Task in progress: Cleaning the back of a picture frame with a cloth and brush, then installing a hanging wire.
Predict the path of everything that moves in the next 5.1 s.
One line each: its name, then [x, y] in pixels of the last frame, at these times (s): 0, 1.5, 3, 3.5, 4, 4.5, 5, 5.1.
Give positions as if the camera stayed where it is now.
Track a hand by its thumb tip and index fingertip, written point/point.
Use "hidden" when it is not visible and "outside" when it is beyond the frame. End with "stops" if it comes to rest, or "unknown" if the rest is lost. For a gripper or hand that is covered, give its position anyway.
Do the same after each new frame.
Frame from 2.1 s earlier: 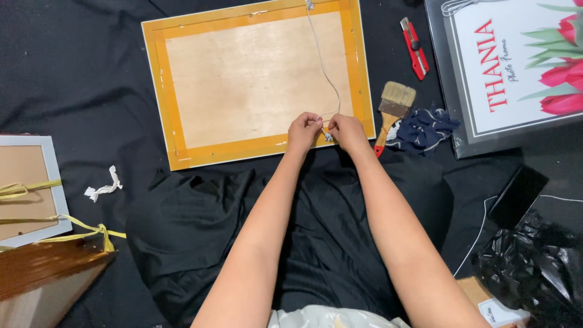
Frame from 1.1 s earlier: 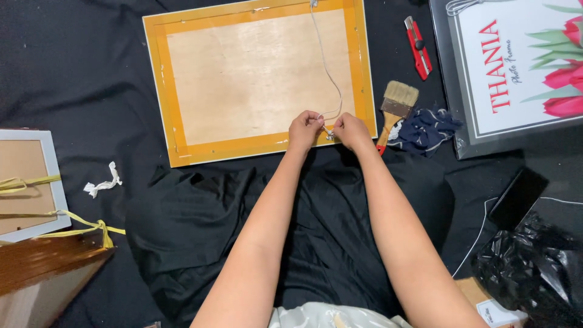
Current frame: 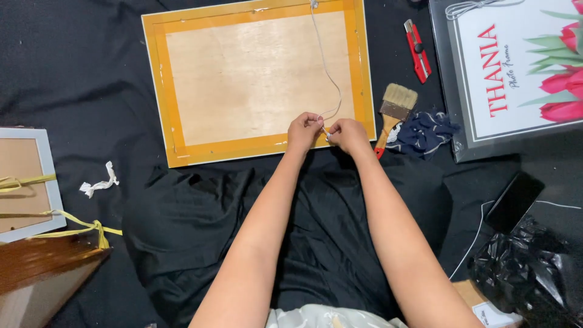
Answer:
thin gray-white hanging cord: [327, 73] [333, 74] [327, 52] [326, 52] [324, 51] [323, 50] [302, 61] [303, 61]
left hand: [323, 122]/[321, 120] [333, 139]/[333, 136] [328, 113]/[328, 112] [327, 111]/[327, 108] [333, 120]/[323, 114] [338, 108]/[334, 103] [308, 106]/[312, 103] [308, 99]/[312, 97]
right hand: [333, 138]/[330, 134] [338, 128]/[338, 125] [333, 113]/[332, 111] [330, 116]/[327, 112] [329, 121]/[326, 116] [325, 122]/[327, 114] [339, 111]/[338, 112] [343, 107]/[342, 107]

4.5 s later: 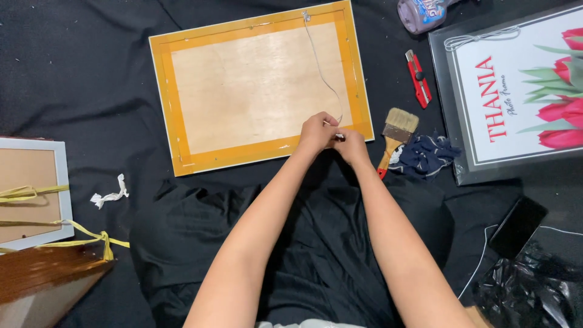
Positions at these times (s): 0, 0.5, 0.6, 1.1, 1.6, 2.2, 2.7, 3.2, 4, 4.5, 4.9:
picture frame with yellow-taped wooden back: [261, 87] [261, 87] [261, 87] [261, 87] [264, 88] [257, 94] [258, 114] [256, 117] [255, 111] stops
thin gray-white hanging cord: [323, 79] [303, 88] [304, 89] [320, 89] [310, 81] [248, 96] [248, 96] [248, 96] [260, 59] [262, 75] [265, 91]
left hand: [339, 130]/[335, 125] [310, 127]/[314, 125] [310, 121]/[314, 119] [331, 129]/[322, 136] [300, 123]/[301, 124] [290, 167]/[287, 128] [292, 174]/[296, 161] [299, 140]/[300, 133] [316, 67]/[316, 62] stops
right hand: [327, 142]/[328, 135] [339, 132]/[339, 133] [344, 129]/[343, 129] [355, 113]/[357, 119] [375, 118]/[384, 114] [361, 122]/[366, 127] [347, 151]/[357, 172] [337, 116]/[342, 123] [320, 70]/[324, 70] [319, 73]/[325, 64] [319, 68]/[324, 64]

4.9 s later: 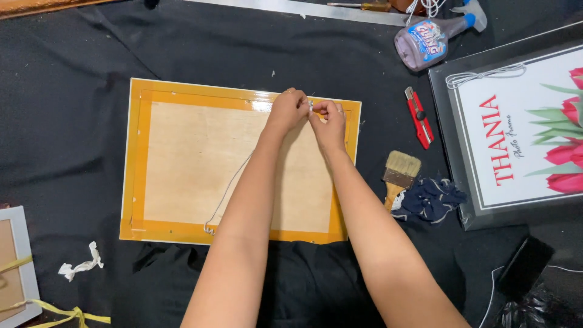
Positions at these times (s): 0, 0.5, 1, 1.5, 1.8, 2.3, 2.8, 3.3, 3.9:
picture frame with yellow-taped wooden back: [239, 162] [239, 162] [239, 162] [242, 166] [243, 166] [228, 170] [268, 174] [268, 180] [248, 160]
left hand: [309, 106]/[305, 106] [308, 107]/[306, 106] [312, 109]/[306, 105] [257, 146]/[257, 139] [255, 190]/[255, 184] [280, 248]/[294, 251] [243, 245]/[214, 245] [197, 203]/[174, 184] [173, 206]/[146, 196]
right hand: [309, 113]/[314, 109] [311, 113]/[313, 112] [313, 117]/[314, 114] [354, 133]/[353, 131] [338, 167]/[353, 168] [332, 120]/[350, 117] [393, 189]/[381, 188] [311, 288]/[314, 279] [317, 263]/[312, 251]

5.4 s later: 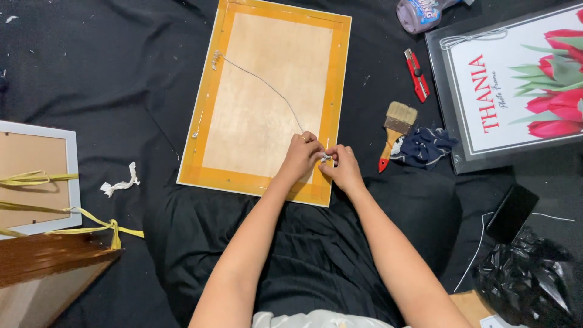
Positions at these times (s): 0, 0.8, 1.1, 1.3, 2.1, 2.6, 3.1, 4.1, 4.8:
right hand: [321, 168]/[328, 154] [330, 156]/[328, 153] [329, 156]/[330, 157] [326, 157]/[330, 158] [330, 157]/[328, 154] [328, 152]/[331, 154] [322, 155]/[331, 154] [323, 155]/[331, 156] [329, 156]/[331, 158]

